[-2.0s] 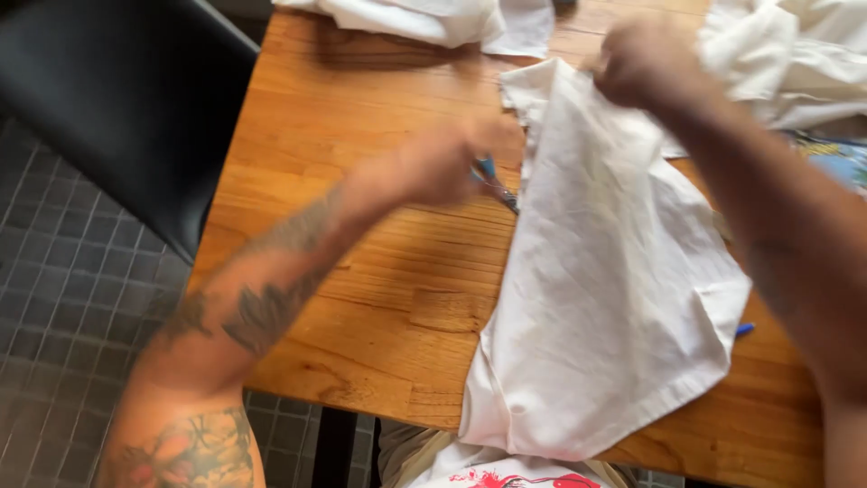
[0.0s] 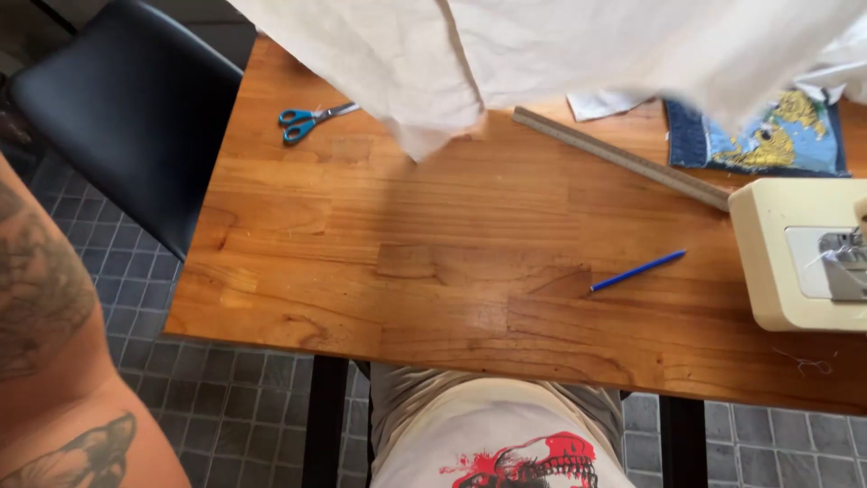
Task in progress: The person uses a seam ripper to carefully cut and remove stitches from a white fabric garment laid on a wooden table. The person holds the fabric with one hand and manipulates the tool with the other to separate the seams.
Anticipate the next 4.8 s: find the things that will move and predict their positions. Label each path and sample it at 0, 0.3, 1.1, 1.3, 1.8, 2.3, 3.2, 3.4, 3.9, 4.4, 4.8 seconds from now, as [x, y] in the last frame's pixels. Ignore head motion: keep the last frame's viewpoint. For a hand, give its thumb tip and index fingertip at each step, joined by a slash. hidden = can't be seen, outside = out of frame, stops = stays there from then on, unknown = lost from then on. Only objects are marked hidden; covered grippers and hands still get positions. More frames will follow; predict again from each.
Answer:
white fabric garment: hidden hidden [563, 128] [544, 147] [547, 158] [552, 161] [544, 149] [539, 159] [529, 150] [526, 154] [527, 166]
dark blue thread snips: hidden hidden hidden [736, 180] [509, 258] [520, 267] [514, 220] [498, 214] [530, 225] [508, 241] [510, 256]

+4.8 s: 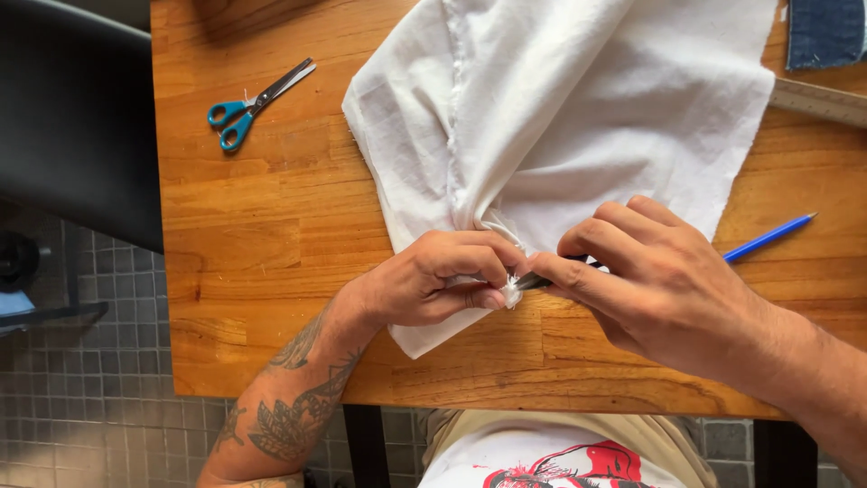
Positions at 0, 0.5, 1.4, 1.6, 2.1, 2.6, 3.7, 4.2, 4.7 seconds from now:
white fabric garment: [555, 129] [559, 137] [554, 142] [554, 140] [558, 139] [551, 146] [545, 156] [554, 171] [550, 172]
dark blue thread snips: [545, 277] [545, 282] [543, 283] [543, 282] [563, 303] [570, 344] [580, 271] [563, 344] [555, 353]
left hand: [502, 299]/[495, 292] [506, 302]/[497, 296] [505, 307]/[496, 298] [501, 307]/[493, 300] [492, 322]/[489, 316] [514, 341]/[491, 328] [494, 343]/[502, 345] [503, 361]/[505, 352] [508, 365]/[509, 354]
right hand: [584, 270]/[532, 257] [591, 271]/[538, 267] [578, 270]/[527, 267] [582, 276]/[530, 266] [523, 290]/[498, 275] [542, 316]/[527, 316] [570, 298]/[532, 263] [581, 359]/[565, 326] [617, 349]/[566, 329]

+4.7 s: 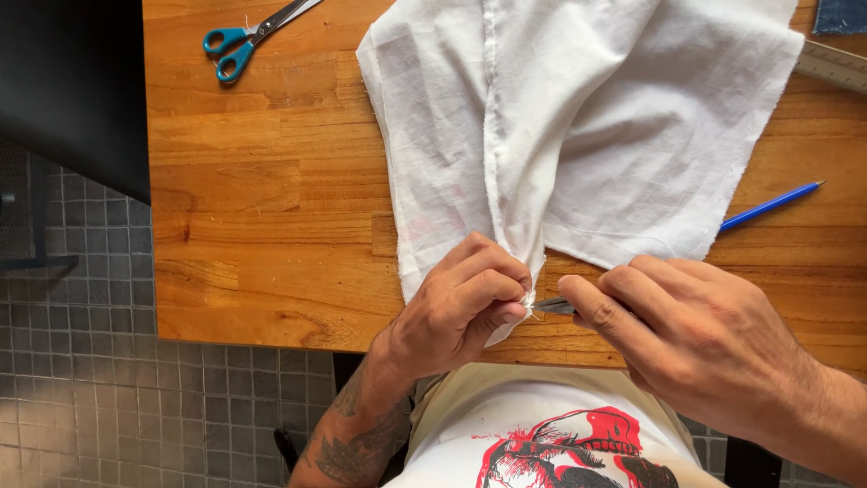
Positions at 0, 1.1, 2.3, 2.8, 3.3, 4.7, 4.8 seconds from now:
white fabric garment: [576, 115] [571, 113] [565, 118] [567, 117] [568, 117] [560, 140] [560, 133]
dark blue thread snips: [559, 306] [545, 307] [539, 310] [542, 310] [543, 311] [625, 335] [631, 333]
left hand: [517, 311]/[516, 304] [515, 312]/[518, 308] [514, 312]/[515, 311] [514, 313]/[515, 311] [513, 313]/[514, 311] [536, 316]/[539, 314] [543, 319]/[542, 319]
right hand: [620, 304]/[573, 283] [581, 309]/[568, 284] [579, 312]/[568, 288] [582, 307]/[569, 287] [584, 307]/[571, 286] [588, 305]/[604, 298] [590, 303]/[606, 299]

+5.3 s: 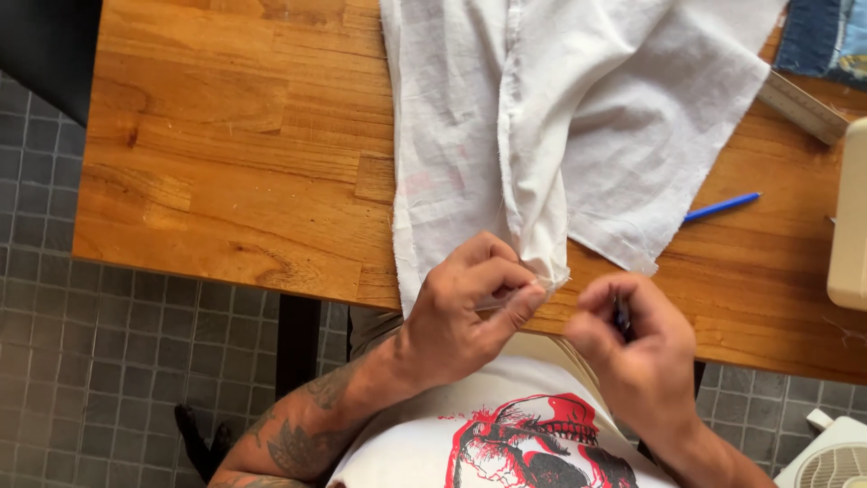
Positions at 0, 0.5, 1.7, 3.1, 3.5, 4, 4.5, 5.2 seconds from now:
white fabric garment: [576, 111] [582, 117] [619, 41] outside outside outside outside outside
dark blue thread snips: [620, 312] [650, 279] [584, 286] [572, 39] [570, 45] [563, 30] [521, 56] [512, 64]
left hand: [540, 289]/[534, 288] [548, 290]/[548, 297] [498, 192]/[514, 194] [497, 67]/[498, 63] [496, 60]/[493, 69] [477, 46]/[483, 53] [470, 63]/[478, 73] [470, 64]/[469, 82]
right hand: [573, 311]/[584, 308] [607, 270]/[596, 258] [550, 210]/[539, 212] [515, 51]/[514, 67] [515, 52]/[508, 67] [534, 53]/[542, 8] [532, 74]/[531, 46] [531, 74]/[523, 54]

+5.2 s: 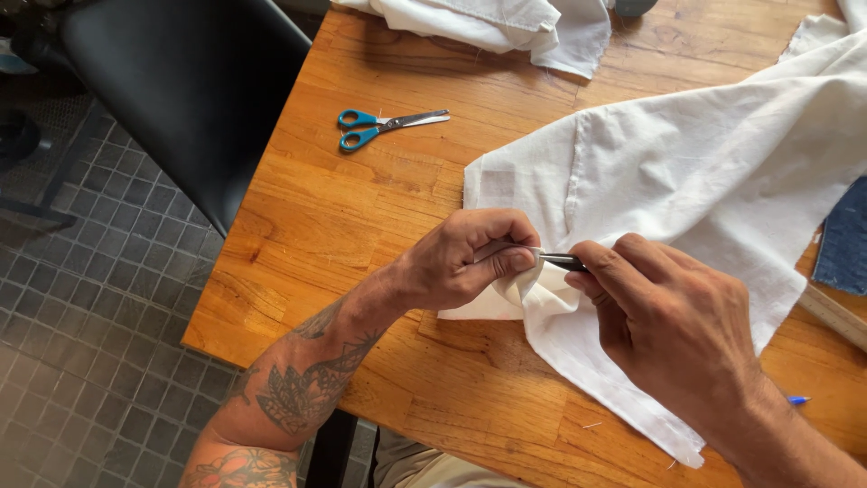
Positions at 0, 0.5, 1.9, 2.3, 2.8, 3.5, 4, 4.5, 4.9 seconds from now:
white fabric garment: [664, 210] [637, 213] [645, 200] [650, 195] [647, 192] [647, 193] [644, 180] [665, 209] [664, 214]
dark blue thread snips: [565, 260] [610, 256] [592, 262] [608, 257] [611, 254] [611, 263] [606, 265] [625, 278] [612, 299]
left hand: [530, 255]/[528, 263] [545, 264]/[545, 259] [545, 254]/[552, 248] [555, 265]/[528, 255] [558, 281]/[559, 248] [556, 245]/[555, 240] [555, 254]/[552, 253] [534, 260]/[537, 264] [525, 275]/[527, 273]
right hand: [580, 271]/[575, 255] [565, 266]/[562, 246] [579, 274]/[583, 253] [592, 262]/[594, 265] [570, 246]/[569, 248] [577, 249]/[583, 254] [572, 248]/[578, 252] [579, 253]/[580, 254] [572, 265]/[573, 259]

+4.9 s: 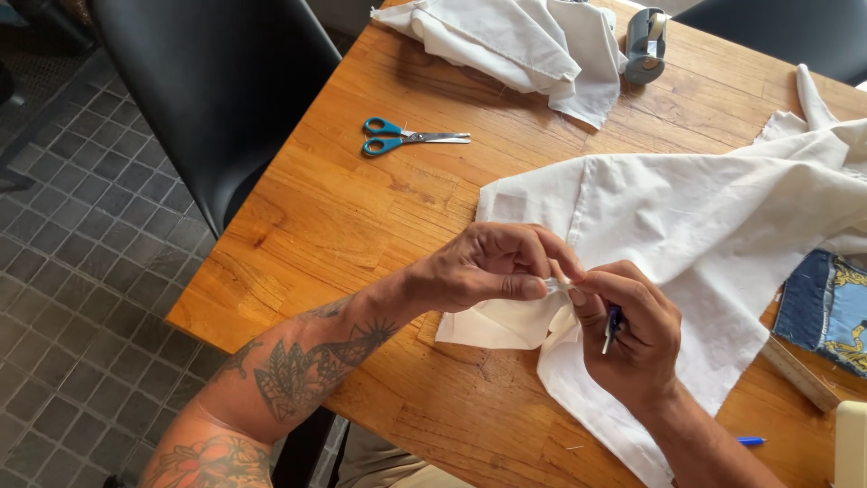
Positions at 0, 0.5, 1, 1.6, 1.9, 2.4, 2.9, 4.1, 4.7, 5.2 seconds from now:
white fabric garment: [671, 251] [677, 254] [677, 256] [677, 260] [678, 262] [672, 261] [669, 255] [677, 262] [641, 249] [642, 245]
dark blue thread snips: [612, 324] [611, 278] [580, 324] [577, 324] [583, 324] [611, 295] [612, 324] [618, 307] [617, 292] [606, 308]
left hand: [541, 290]/[542, 288] [542, 281]/[537, 279] [542, 284]/[533, 282] [545, 287]/[534, 285] [546, 289]/[538, 287] [547, 296]/[541, 287] [557, 307]/[550, 299] [551, 281]/[551, 271] [556, 275]/[568, 259] [563, 280]/[557, 272]
right hand: [577, 289]/[580, 283] [602, 302]/[578, 289] [580, 297]/[578, 353] [572, 299]/[582, 353] [586, 298]/[589, 349] [562, 301]/[563, 291] [574, 300]/[580, 308] [568, 301]/[576, 281] [583, 282]/[586, 276] [563, 290]/[577, 277]

